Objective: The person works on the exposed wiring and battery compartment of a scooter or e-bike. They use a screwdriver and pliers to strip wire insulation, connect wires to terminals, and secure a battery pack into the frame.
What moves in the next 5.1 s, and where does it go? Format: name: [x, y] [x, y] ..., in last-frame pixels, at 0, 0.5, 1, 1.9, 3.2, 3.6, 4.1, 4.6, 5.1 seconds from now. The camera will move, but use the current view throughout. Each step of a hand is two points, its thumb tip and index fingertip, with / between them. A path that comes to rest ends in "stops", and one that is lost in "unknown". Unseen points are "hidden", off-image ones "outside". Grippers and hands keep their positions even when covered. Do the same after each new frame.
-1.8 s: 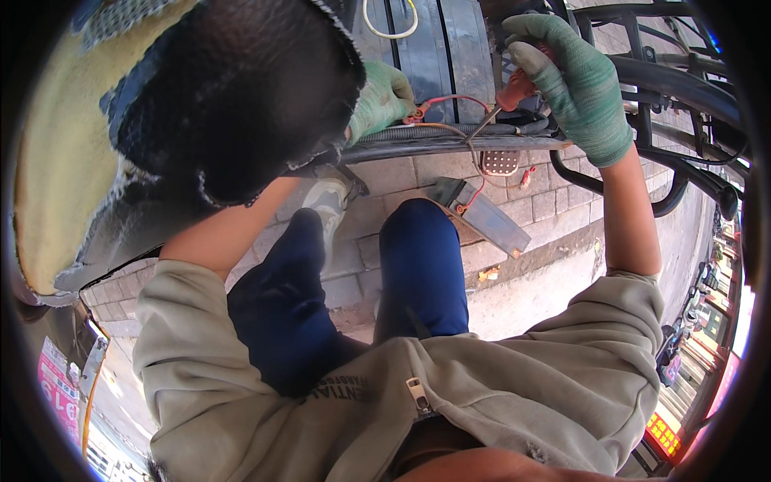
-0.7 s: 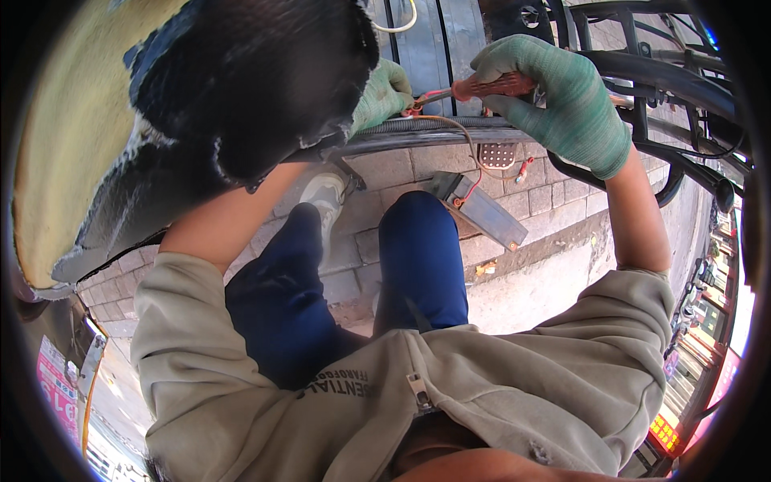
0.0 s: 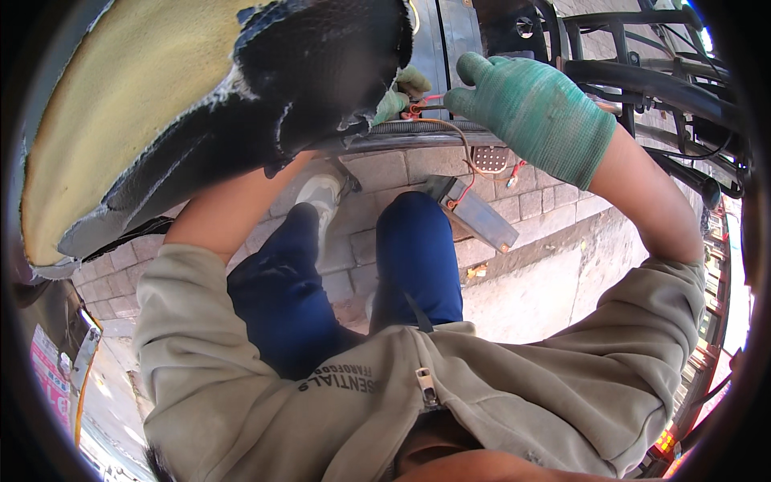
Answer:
red-handled screwdriver: [438, 106] [467, 97] [451, 95] [538, 269] [460, 322] hidden hidden hidden hidden
metal T-handle socket wrench: hidden hidden hidden [448, 267] [485, 275] [586, 234] [556, 135] [542, 126] [517, 118]
left hand: [401, 98]/[420, 84] [405, 95]/[421, 83] [410, 109]/[422, 92] [442, 63]/[440, 70] [396, 111]/[406, 102] [402, 115]/[409, 100] [409, 115]/[419, 101] stops
right hand: [473, 115]/[466, 98] [472, 101]/[475, 85] [453, 86]/[465, 74] [542, 290]/[535, 280] [510, 282]/[505, 288] [619, 267]/[620, 248] [613, 163]/[603, 145] [593, 158]/[585, 135] [575, 150]/[563, 118]

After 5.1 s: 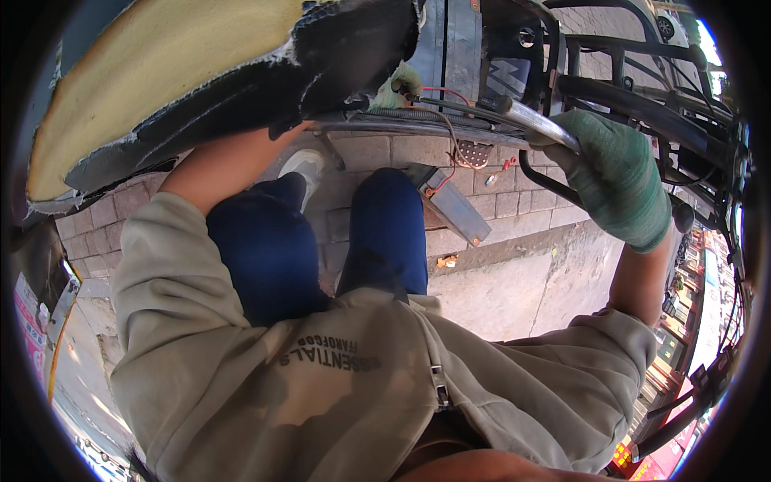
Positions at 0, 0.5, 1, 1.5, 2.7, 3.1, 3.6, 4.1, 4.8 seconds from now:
metal T-handle socket wrench: [500, 117] [486, 80] [503, 73] [499, 98] [491, 116] [504, 110] [490, 121] [485, 118] [467, 81]
left hand: [406, 106]/[413, 91] [408, 106]/[414, 87] [409, 96]/[416, 79] [408, 102]/[416, 87] [401, 103]/[411, 92] [401, 101]/[410, 93] [402, 99]/[409, 90] [400, 102]/[405, 93] [456, 111]/[437, 95]
right hand: [549, 152]/[542, 122] [519, 73]/[499, 73] [578, 87]/[535, 52] [562, 120]/[546, 86] [527, 129]/[530, 97] [548, 108]/[538, 31] [550, 149]/[538, 96] [510, 126]/[509, 103] [533, 78]/[512, 61]

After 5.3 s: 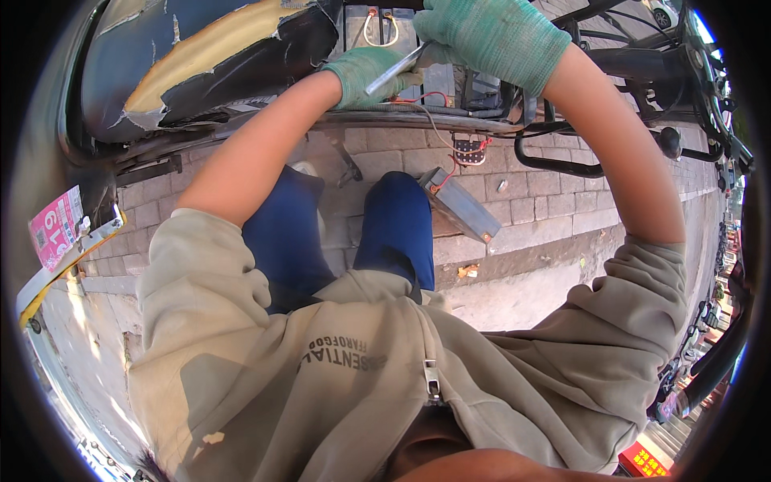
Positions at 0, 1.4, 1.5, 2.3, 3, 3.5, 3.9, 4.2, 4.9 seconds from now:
metal T-handle socket wrench: [412, 60] [416, 62] [415, 62] [401, 58] [416, 60] [405, 49] [427, 57] [438, 85] [407, 55]
left hand: [414, 78]/[410, 75] [409, 90]/[404, 82] [407, 90]/[402, 81] [403, 88]/[401, 82] [404, 85]/[403, 81] [418, 87]/[422, 67] [434, 84]/[437, 72] [417, 89]/[431, 74] [407, 31]/[414, 56]
right hand: [440, 47]/[447, 36] outside outside [426, 52]/[438, 33] [444, 40]/[445, 31] [400, 57]/[432, 51] [444, 51]/[420, 33] [422, 64]/[405, 51] [422, 65]/[440, 63]

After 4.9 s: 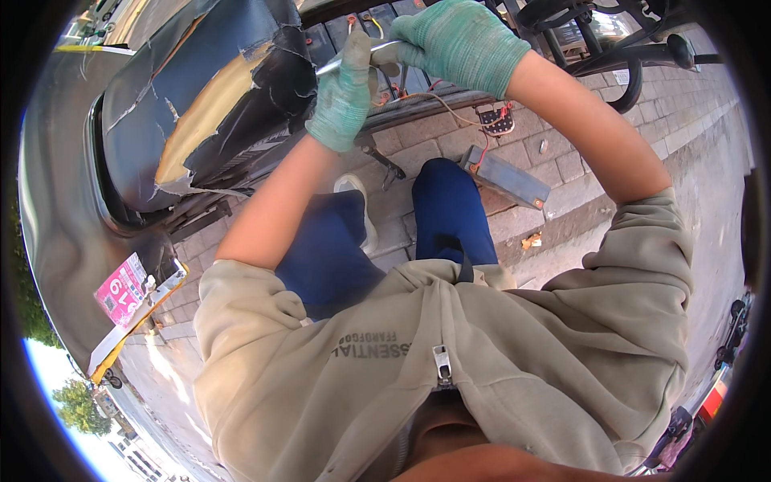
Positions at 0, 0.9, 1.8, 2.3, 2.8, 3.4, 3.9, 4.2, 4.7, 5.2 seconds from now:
metal T-handle socket wrench: [383, 54] [409, 80] [385, 63] [386, 51] [403, 95] [401, 65] [416, 53] [411, 57] [414, 67] [414, 65]
left hand: [369, 35]/[394, 51] [397, 48]/[397, 47] [398, 62]/[409, 59] [352, 5]/[400, 25] [363, 90]/[358, 89] [362, 97]/[359, 93] [361, 115]/[358, 113] [359, 99]/[354, 93] [361, 129]/[358, 108] [358, 109]/[359, 96]
right hand: [399, 59]/[417, 50] [405, 59]/[397, 52] [391, 69]/[416, 53] [419, 76]/[394, 66] [421, 93]/[409, 65] [425, 66]/[412, 39] [443, 43]/[446, 31] [436, 42]/[443, 36] [427, 50]/[432, 47] [407, 52]/[428, 41]

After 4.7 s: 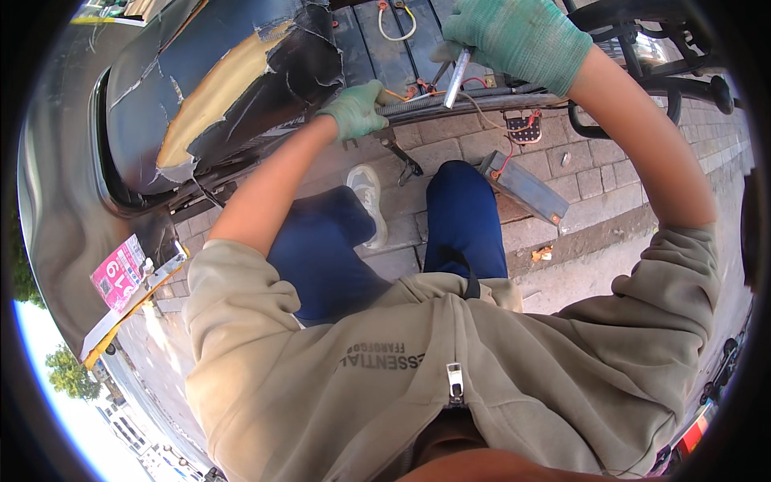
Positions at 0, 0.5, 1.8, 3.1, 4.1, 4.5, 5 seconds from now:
metal T-handle socket wrench: [451, 65] [451, 63] [434, 71] [450, 56] [471, 57] [437, 59] [416, 40]
left hand: [383, 122]/[381, 99] [381, 100]/[383, 87] [391, 106]/[388, 95] [451, 80]/[439, 66] [446, 76]/[454, 70] [424, 48]/[444, 45] outside/[440, 36]
right hand: [467, 48]/[473, 46] [445, 47]/[469, 38] [455, 51]/[461, 37] [429, 37]/[435, 33] [490, 75]/[472, 53] [442, 61]/[458, 35] [493, 54]/[453, 45]

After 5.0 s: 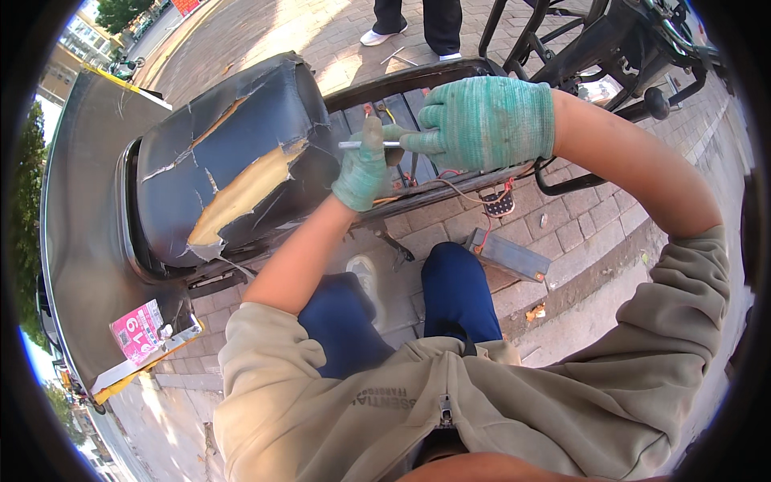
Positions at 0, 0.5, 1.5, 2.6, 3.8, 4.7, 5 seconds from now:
metal T-handle socket wrench: [395, 147] [416, 168] [416, 156] [418, 153] [441, 186] [425, 165] [421, 162]
left hand: [370, 113]/[414, 138] [373, 110]/[412, 141] [402, 181]/[406, 157] [367, 58]/[375, 95] [461, 218]/[412, 176] [415, 155]/[417, 161] [382, 116]/[387, 151]
right hand: [453, 150]/[422, 150] [428, 168]/[410, 169] [428, 152]/[433, 135] [439, 151]/[422, 148] [419, 165]/[418, 150] [439, 166]/[438, 148] [425, 162]/[430, 163]

